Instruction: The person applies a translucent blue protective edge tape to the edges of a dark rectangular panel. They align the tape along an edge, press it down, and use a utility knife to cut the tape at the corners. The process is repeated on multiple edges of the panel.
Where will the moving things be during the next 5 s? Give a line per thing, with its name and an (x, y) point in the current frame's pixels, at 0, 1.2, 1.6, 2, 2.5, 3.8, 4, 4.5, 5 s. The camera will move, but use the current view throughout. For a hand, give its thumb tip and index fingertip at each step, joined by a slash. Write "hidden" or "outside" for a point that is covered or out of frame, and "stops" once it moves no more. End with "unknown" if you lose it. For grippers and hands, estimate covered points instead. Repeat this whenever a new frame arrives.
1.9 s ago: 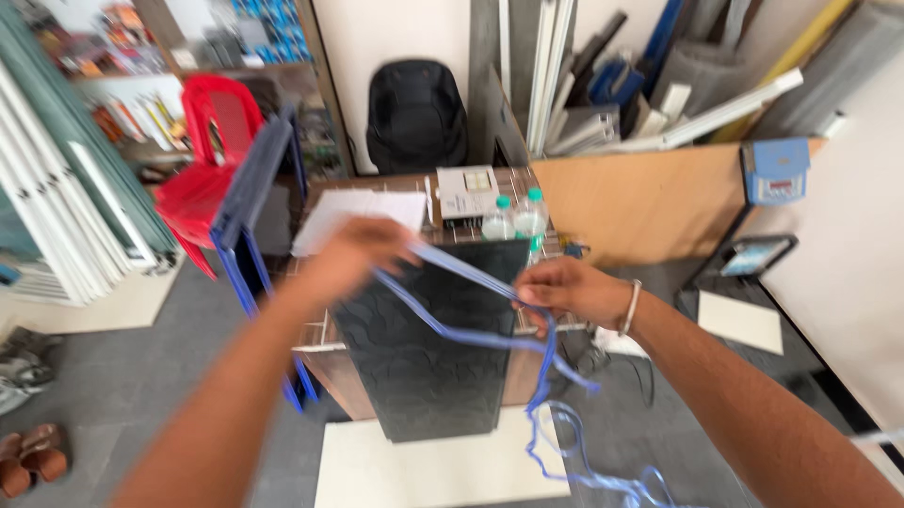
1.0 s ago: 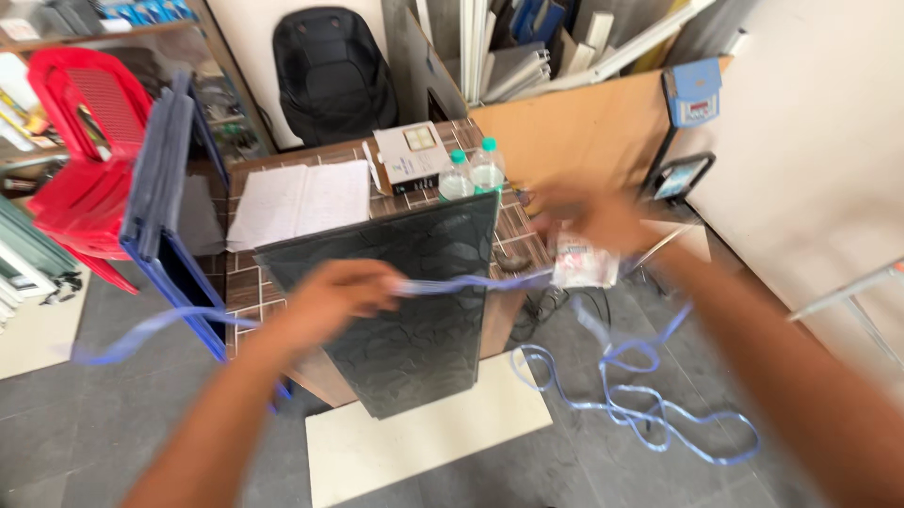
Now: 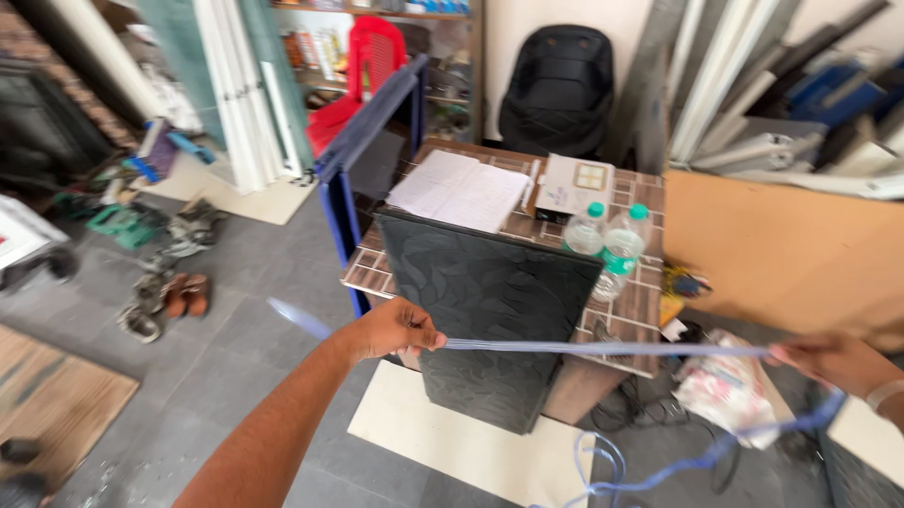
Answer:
translucent blue edge tape: (621, 349) (561, 386) (459, 373) (426, 350) (429, 323) (411, 320) (411, 324) (412, 323) (427, 323)
left hand: (451, 342)/(430, 350) (429, 313)/(427, 315) (431, 318)/(435, 315) (400, 283)/(401, 282) (383, 224)/(381, 204) (378, 221)/(379, 230) (377, 224)/(376, 218) (395, 257)/(400, 227) (398, 271)/(391, 239)
right hand: (732, 335)/(734, 349) (536, 339)/(537, 353) (442, 328)/(442, 327) (421, 304)/(422, 300) (414, 239)/(416, 227) (393, 236)/(393, 231) (393, 237)/(392, 233) (395, 246)/(396, 241) (419, 268)/(427, 251)

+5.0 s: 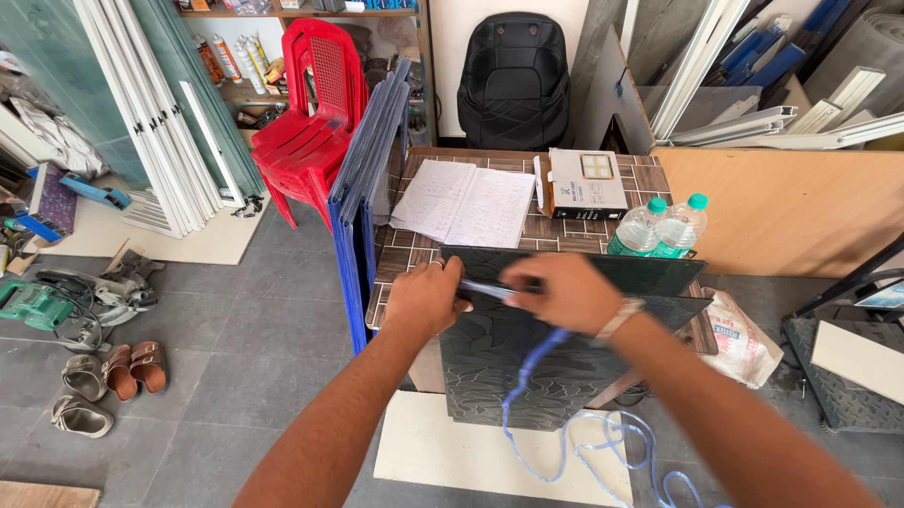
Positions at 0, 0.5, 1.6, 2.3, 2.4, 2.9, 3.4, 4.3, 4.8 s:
translucent blue edge tape: (528, 364) (626, 367) (698, 334) (713, 350) (717, 350) (746, 341) (828, 376) (795, 371) (797, 381)
dark patterned glass panel: (534, 356) (534, 356) (540, 351) (550, 354) (551, 355) (557, 359) (559, 360) (557, 365) (549, 363)
left hand: (468, 310)/(452, 276) (462, 309)/(443, 281) (505, 312)/(491, 285) (547, 313)/(538, 282) (546, 314)/(534, 280) (585, 319)/(572, 269) (588, 322)/(577, 291) (628, 318)/(613, 285) (680, 328)/(674, 294)
right hand: (512, 307)/(512, 285) (560, 294)/(559, 284) (643, 277)/(638, 284) (650, 303)/(640, 294) (664, 306)/(651, 297) (675, 286)/(666, 278) (744, 318)/(721, 295) (738, 307)/(727, 291) (740, 327)/(726, 310)

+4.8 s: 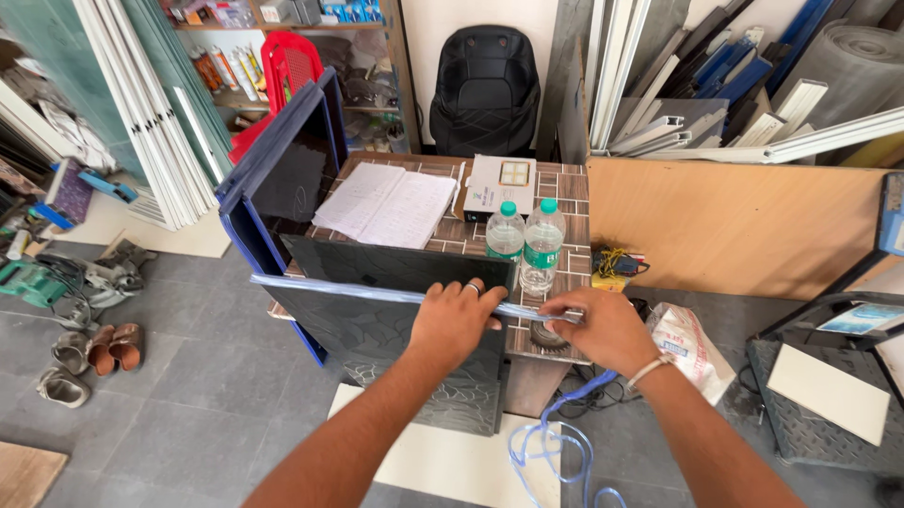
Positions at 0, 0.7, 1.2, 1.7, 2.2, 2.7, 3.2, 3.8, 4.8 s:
translucent blue edge tape: (596, 382) (506, 396) (491, 371) (500, 315) (489, 314) (464, 374) (519, 324) (522, 310) (514, 331)
dark patterned glass panel: (410, 356) (390, 351) (394, 348) (360, 343) (340, 344) (376, 340) (406, 327) (397, 304) (368, 338)
broken saw blade cutter: (547, 336) (547, 336) (547, 336) (547, 336) (547, 336) (547, 336) (547, 336) (550, 339) (498, 334)
left hand: (499, 324)/(496, 291) (498, 319)/(495, 282) (315, 275)/(305, 260) (290, 272)/(288, 255) (298, 277)/(295, 264) (352, 301)/(342, 279) (483, 296)/(482, 283) (493, 292)/(496, 281) (490, 324)/(487, 316)
right hand: (551, 326)/(544, 309) (516, 327)/(506, 293) (520, 327)/(514, 291) (340, 310)/(318, 265) (325, 306)/(292, 263) (490, 325)/(501, 274) (567, 327)/(579, 305) (555, 339)/(559, 321) (489, 350)/(504, 334)

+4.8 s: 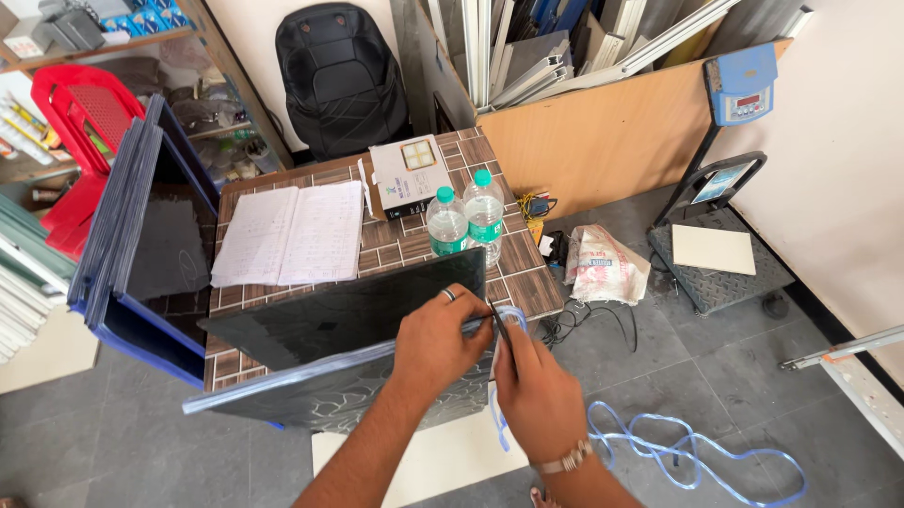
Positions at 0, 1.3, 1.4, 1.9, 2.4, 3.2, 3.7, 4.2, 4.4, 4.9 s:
dark patterned glass panel: (370, 395) (364, 399) (360, 398) (365, 389) (362, 381) (364, 375) (367, 358) (363, 370) (359, 380) (349, 392)
broken saw blade cutter: (501, 329) (510, 333) (503, 326) (545, 326) (502, 266) (502, 266) (500, 264) (559, 281) (534, 307) (495, 327)
left hand: (491, 322)/(484, 315) (492, 318)/(486, 309) (490, 317)/(483, 308) (489, 319)/(484, 311) (485, 317)/(479, 305) (485, 311)/(480, 303) (485, 312)/(479, 304) (482, 305)/(477, 297) (484, 303)/(479, 296) (487, 310)/(482, 300)
right hand: (502, 349)/(510, 326) (508, 350)/(517, 334) (506, 341)/(515, 326) (533, 324)/(536, 313) (519, 294)/(517, 270) (540, 259)/(537, 263) (496, 283)/(503, 245) (561, 289)/(571, 287) (540, 323)/(558, 304) (507, 340)/(519, 323)

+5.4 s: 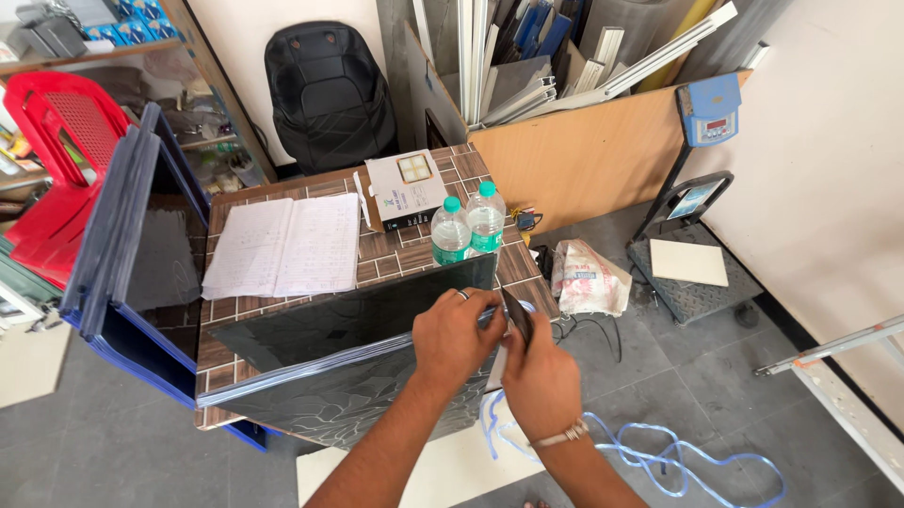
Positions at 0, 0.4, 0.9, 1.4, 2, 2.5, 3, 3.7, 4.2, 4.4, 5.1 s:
translucent blue edge tape: (527, 309) (526, 312) (531, 342) (548, 358) (502, 385) (512, 397) (514, 361) (507, 369) (510, 350) (513, 365) (511, 351)
broken saw blade cutter: (517, 316) (521, 323) (565, 297) (526, 293) (526, 314) (514, 302) (516, 317) (513, 311) (515, 308) (513, 304) (512, 298)
right hand: (516, 342)/(529, 328) (517, 337)/(530, 320) (537, 316)/(561, 285) (518, 308)/(512, 292) (524, 329)/(536, 318) (522, 321)/(538, 306) (522, 330)/(538, 314) (523, 324)/(540, 307) (527, 325)/(543, 302) (525, 321)/(540, 300) (523, 314)/(534, 313)

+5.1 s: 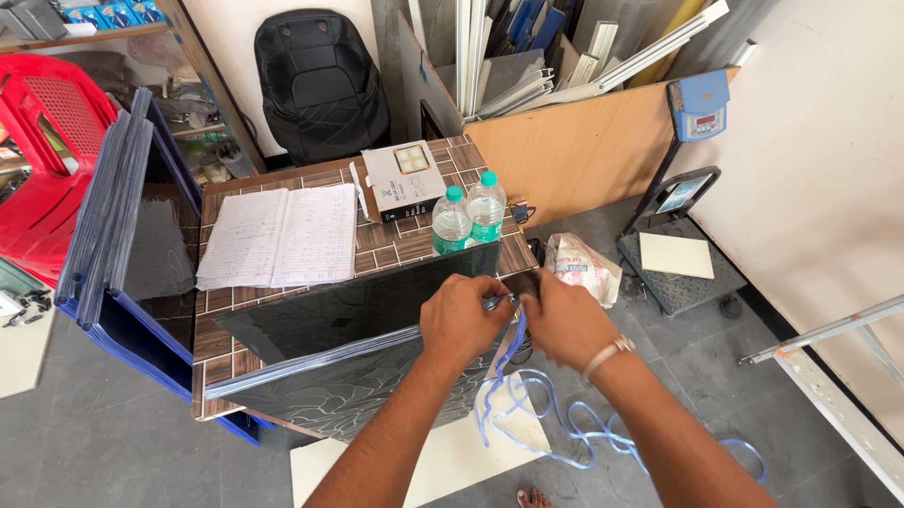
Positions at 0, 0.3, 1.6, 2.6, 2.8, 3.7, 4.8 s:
translucent blue edge tape: (517, 339) (518, 351) (563, 352) (526, 330) (528, 329) (522, 348) (662, 315)
dark patterned glass panel: (360, 389) (362, 388) (377, 379) (384, 379) (386, 375) (423, 390) (570, 369)
broken saw blade cutter: (523, 285) (520, 284) (566, 291) (548, 322) (513, 289) stops
left hand: (507, 305)/(501, 293) (507, 304)/(500, 293) (499, 327)/(491, 293) (496, 333)/(499, 283) (499, 330)/(496, 281) (399, 387)/(381, 358) (526, 375)/(501, 373)
right hand: (529, 303)/(539, 301) (523, 298)/(535, 294) (541, 298)/(540, 284) (537, 317)/(534, 314) (522, 290)/(530, 281) (491, 369)/(498, 356) (628, 340)/(643, 335)

